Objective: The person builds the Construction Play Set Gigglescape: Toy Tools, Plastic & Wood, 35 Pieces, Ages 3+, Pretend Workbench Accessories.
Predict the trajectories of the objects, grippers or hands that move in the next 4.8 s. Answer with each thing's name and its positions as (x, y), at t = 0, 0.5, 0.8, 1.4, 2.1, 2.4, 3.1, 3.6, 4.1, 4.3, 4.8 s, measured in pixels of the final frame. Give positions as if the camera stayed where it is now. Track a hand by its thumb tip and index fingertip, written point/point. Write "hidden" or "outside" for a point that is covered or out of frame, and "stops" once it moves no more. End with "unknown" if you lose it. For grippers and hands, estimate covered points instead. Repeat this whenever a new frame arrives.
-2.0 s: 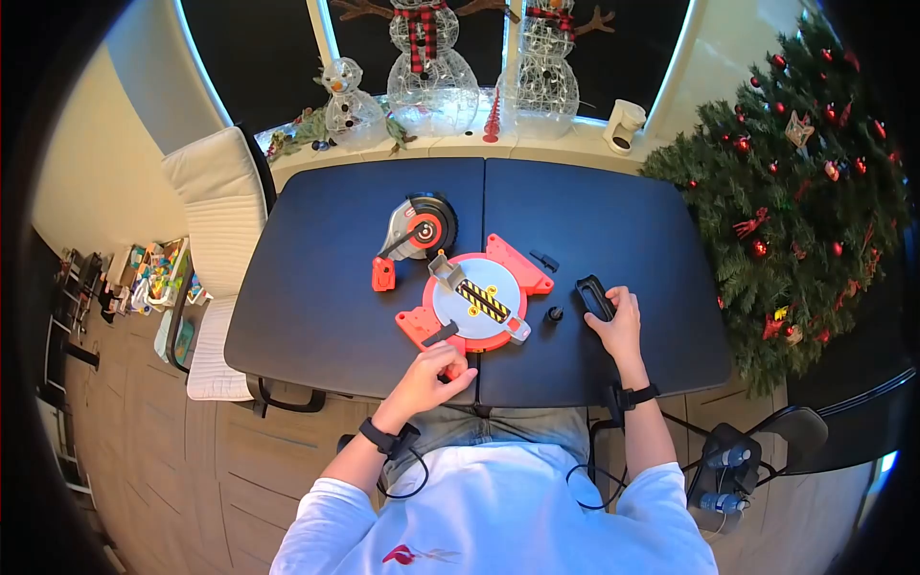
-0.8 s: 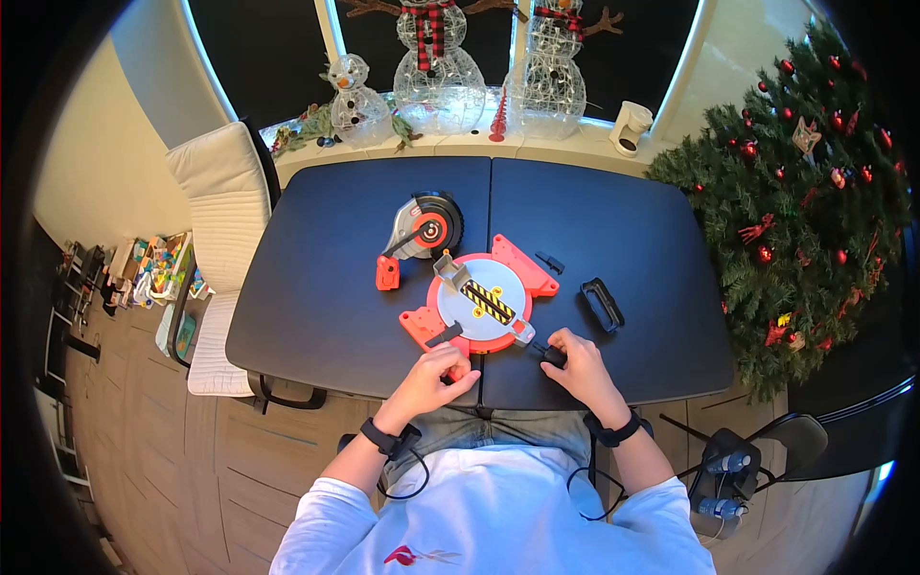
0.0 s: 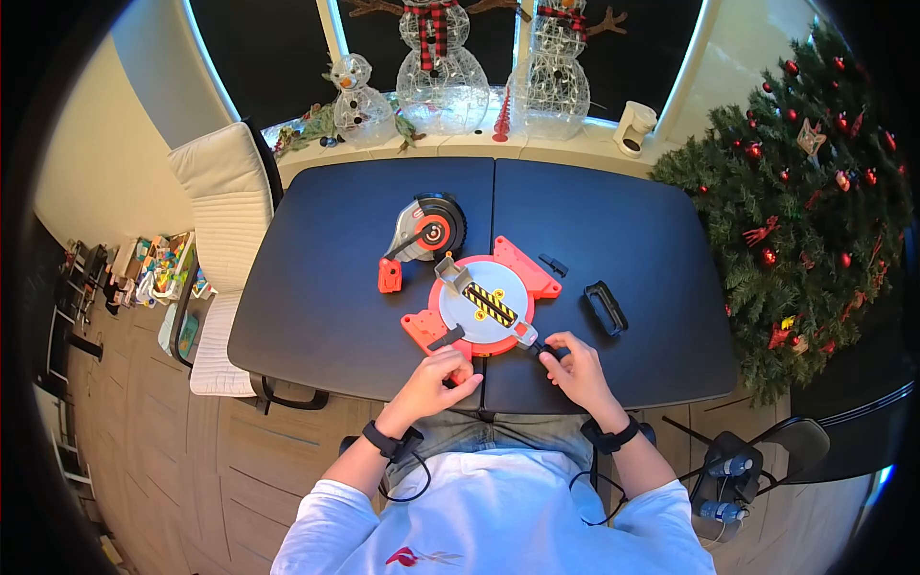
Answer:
left hand: (479, 380)/(463, 381) (479, 379)/(463, 381) (479, 379)/(463, 381) (478, 380)/(465, 378) (465, 372)/(477, 357) (466, 369)/(475, 354) (466, 372)/(481, 352) (466, 375)/(478, 363) stops
right hand: (540, 360)/(549, 343) (541, 357)/(552, 334) (541, 358)/(557, 329) (543, 352)/(559, 325) (544, 352)/(553, 337) (543, 352)/(556, 330) (545, 350)/(556, 327) (543, 350)/(553, 335) (543, 348)/(553, 331) (543, 349)/(561, 319) (543, 351)/(560, 320)

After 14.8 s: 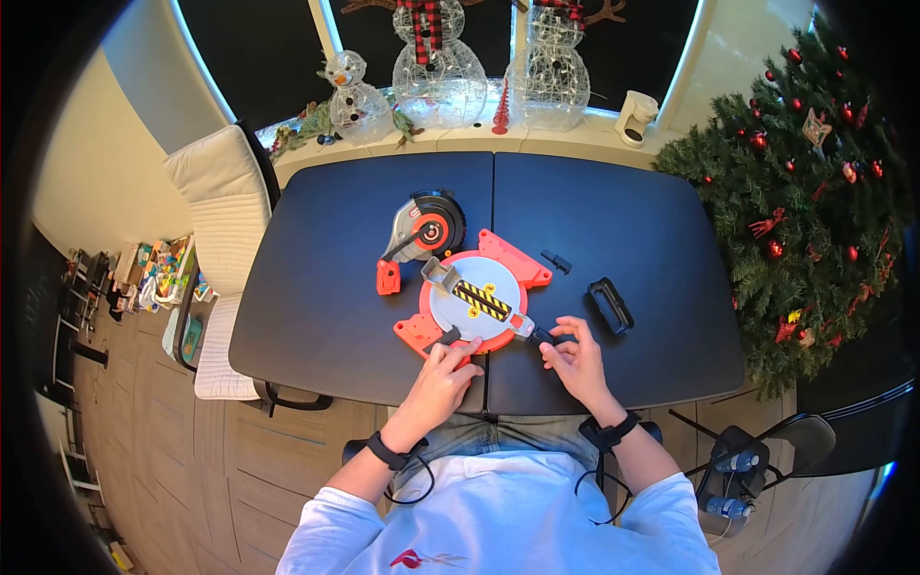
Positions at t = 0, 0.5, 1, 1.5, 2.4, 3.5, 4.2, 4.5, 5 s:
small black fence piece: (446, 336) (446, 336) (446, 336) (446, 336) (446, 336) (446, 327) (411, 316) (416, 305) (425, 305)

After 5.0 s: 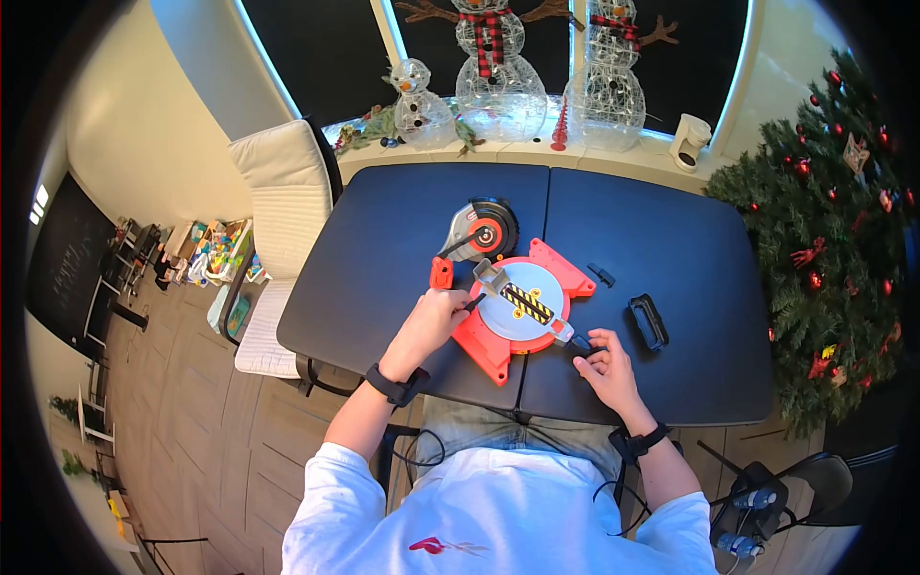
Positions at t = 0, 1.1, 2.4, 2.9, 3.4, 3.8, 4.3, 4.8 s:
toy miter saw head with black blade guard: (479, 236) (479, 236) (479, 236) (479, 236) (478, 234) (476, 235) (461, 207) (477, 194)
small black fence piece: (601, 275) (600, 274) (529, 259) stops
left hand: (463, 313)/(468, 299) (508, 360)/(467, 306) (507, 362)/(466, 310) (508, 362)/(466, 308) (451, 265)/(437, 236) (456, 268)/(441, 259) (459, 244)/(452, 247) (479, 234)/(475, 228)
right hand: (576, 360)/(590, 335) (612, 285)/(615, 271) (540, 248)/(535, 247) (539, 250)/(536, 249) (586, 344)/(586, 318) (590, 365)/(589, 354) stops

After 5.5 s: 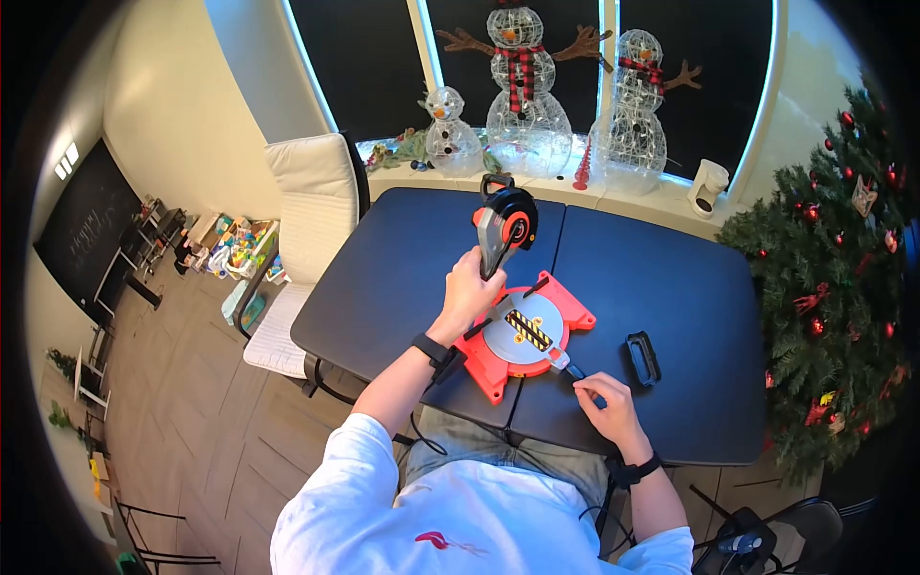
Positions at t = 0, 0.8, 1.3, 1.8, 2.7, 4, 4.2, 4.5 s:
toy miter saw head with black blade guard: (503, 226) (504, 226) (502, 225) (481, 230) (514, 271) (523, 286) stops
left hand: (499, 271)/(486, 262) (498, 272)/(484, 263) (499, 269)/(487, 261) (484, 270)/(484, 260) (487, 285)/(499, 259) (494, 295)/(503, 270) stops

